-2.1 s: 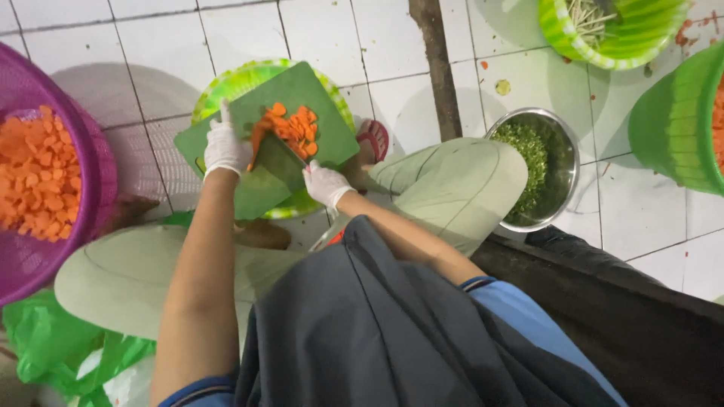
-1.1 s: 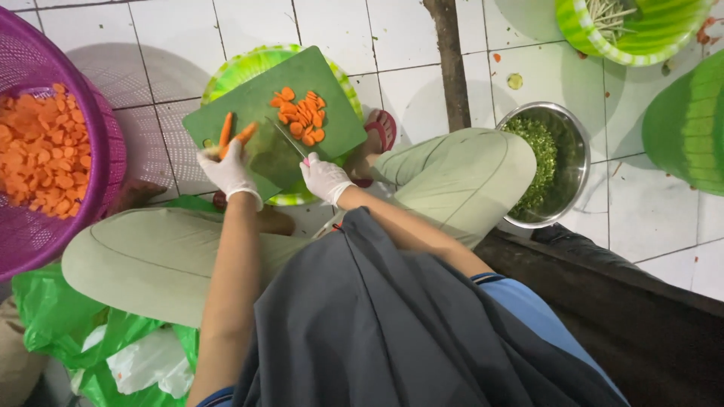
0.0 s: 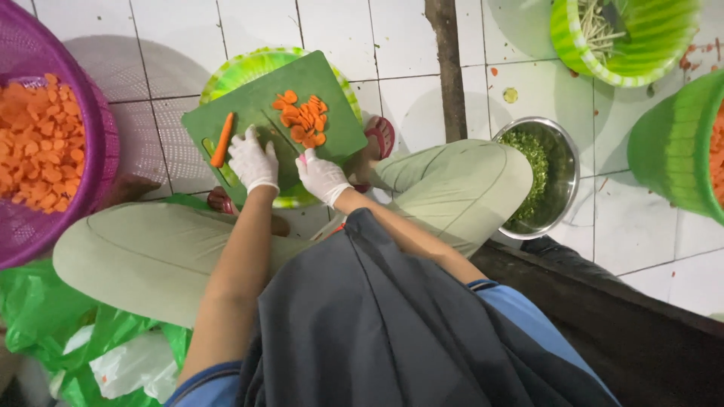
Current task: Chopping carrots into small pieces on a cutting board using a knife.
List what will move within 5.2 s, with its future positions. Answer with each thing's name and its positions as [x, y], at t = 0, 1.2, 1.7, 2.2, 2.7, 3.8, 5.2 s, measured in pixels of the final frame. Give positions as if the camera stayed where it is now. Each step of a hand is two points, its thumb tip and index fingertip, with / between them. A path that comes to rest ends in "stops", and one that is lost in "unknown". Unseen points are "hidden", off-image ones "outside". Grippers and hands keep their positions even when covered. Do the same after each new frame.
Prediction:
kitchen knife: [288, 141] [306, 131] [288, 161] [285, 162] [274, 149] [273, 149] [273, 155]
thick peeled carrot: hidden [257, 167] [259, 148] [264, 143] [260, 142] hidden hidden
left hand: [270, 147]/[254, 132] [46, 355]/[14, 367] [266, 151]/[253, 151] [266, 147]/[263, 145] [262, 150]/[262, 143] [261, 142]/[261, 144] [283, 168]/[255, 143]
right hand: [298, 160]/[309, 155] [312, 149]/[317, 152] [296, 182]/[308, 175] [299, 183]/[305, 182] [290, 173]/[292, 162] [292, 175]/[294, 162] [287, 166]/[299, 164]

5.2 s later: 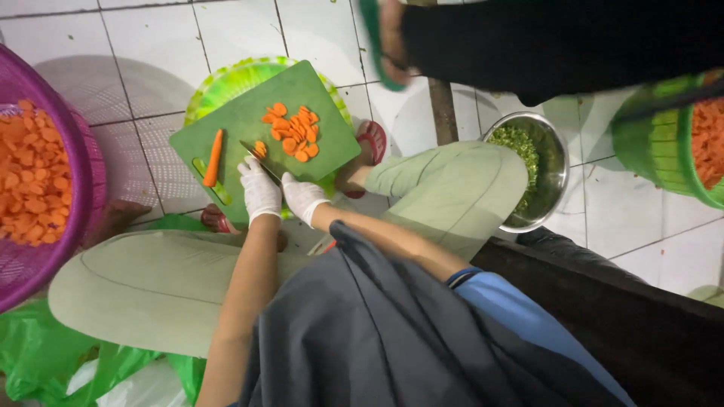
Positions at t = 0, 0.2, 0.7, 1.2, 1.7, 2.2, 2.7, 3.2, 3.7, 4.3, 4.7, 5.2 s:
left hand: [279, 180]/[249, 157] [273, 179]/[249, 155] [275, 177]/[254, 160] [271, 171]/[256, 157] [259, 166]/[258, 161] [257, 168]/[257, 167] [252, 167]/[248, 168] [256, 164]/[250, 164] [262, 151]/[259, 156] [269, 167]/[254, 158] [261, 169]/[260, 161] [263, 165]/[263, 160]
right hand: [284, 178]/[295, 174] [289, 189]/[290, 176] [286, 179]/[285, 174] [286, 177]/[288, 173] [292, 187]/[289, 175] [291, 186]/[291, 177] [293, 190]/[289, 181] [292, 191]/[292, 179] [292, 185]/[298, 182] [296, 191]/[299, 186] [296, 189]/[300, 189] [295, 189]/[295, 183]

